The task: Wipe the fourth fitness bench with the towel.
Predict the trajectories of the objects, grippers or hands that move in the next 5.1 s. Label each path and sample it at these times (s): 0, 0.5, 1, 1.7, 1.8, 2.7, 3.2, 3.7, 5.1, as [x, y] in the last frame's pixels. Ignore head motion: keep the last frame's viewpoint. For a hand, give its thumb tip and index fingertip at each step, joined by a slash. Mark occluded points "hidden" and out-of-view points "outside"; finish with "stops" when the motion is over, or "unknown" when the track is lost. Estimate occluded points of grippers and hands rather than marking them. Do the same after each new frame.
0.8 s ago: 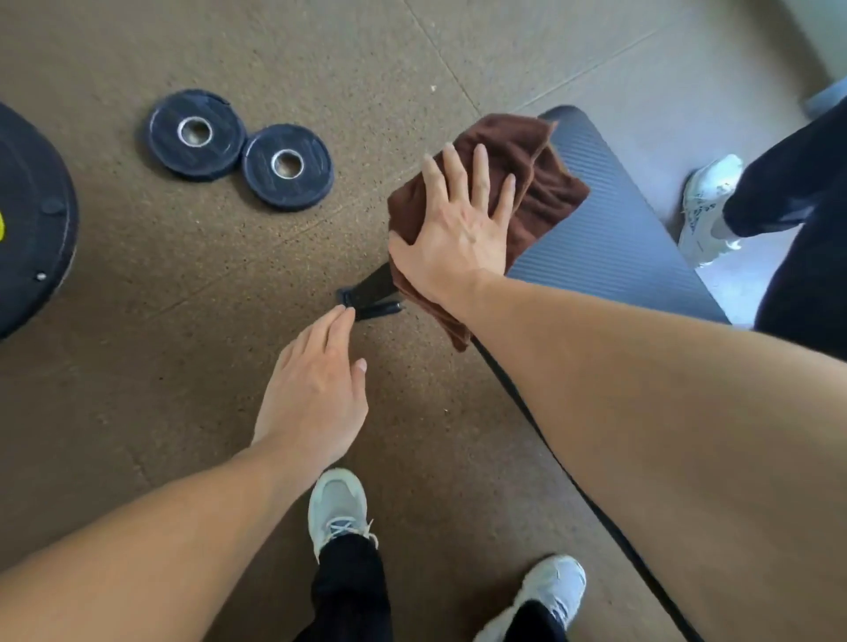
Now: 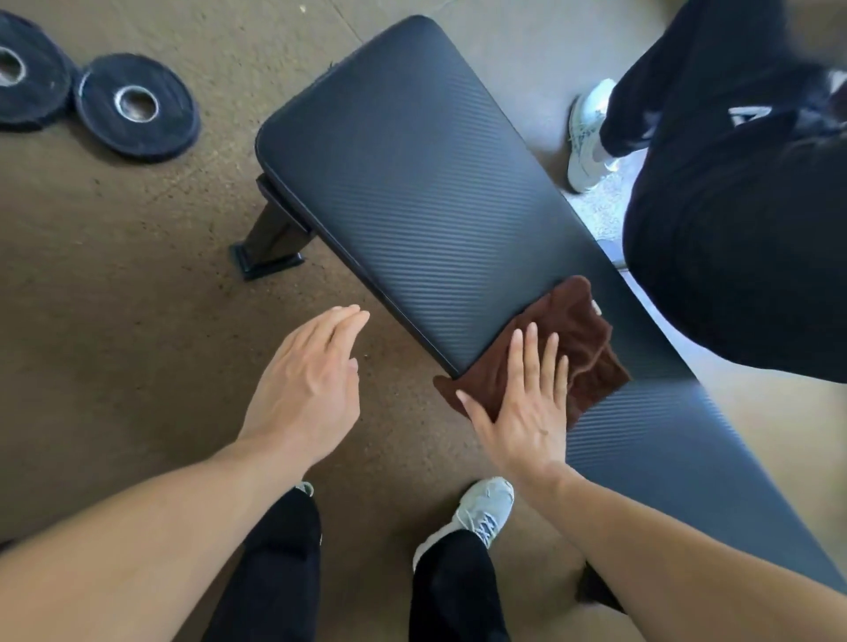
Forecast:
brown towel: [545, 357] [461, 248] [633, 463] [721, 543] [696, 516] [545, 367] [660, 513] outside [691, 544]
left hand: [353, 359]/[361, 309] [355, 407]/[363, 375] [560, 453]/[575, 402] [639, 498]/[610, 424] [636, 489]/[617, 422] [410, 583]/[391, 525] [599, 587]/[611, 538] outside/[749, 599] [547, 633]/[521, 572]
right hand: [466, 385]/[522, 332] [400, 313]/[412, 243] [586, 533]/[609, 471] [649, 570]/[678, 521] [619, 544]/[654, 499] [489, 385]/[483, 335] [622, 565]/[617, 524] outside [637, 551]/[625, 519]

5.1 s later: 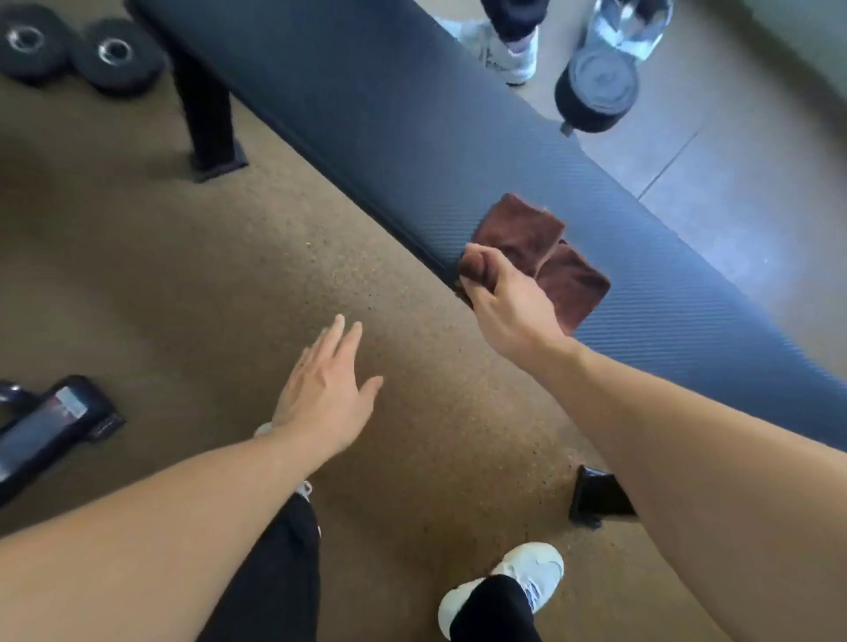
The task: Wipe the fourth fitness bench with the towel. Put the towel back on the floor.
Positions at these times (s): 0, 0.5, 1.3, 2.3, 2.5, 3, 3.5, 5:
brown towel: [532, 262] outside hidden hidden hidden hidden hidden hidden
left hand: [380, 370]/[356, 313] outside unknown
right hand: [464, 268]/[462, 252] outside unknown

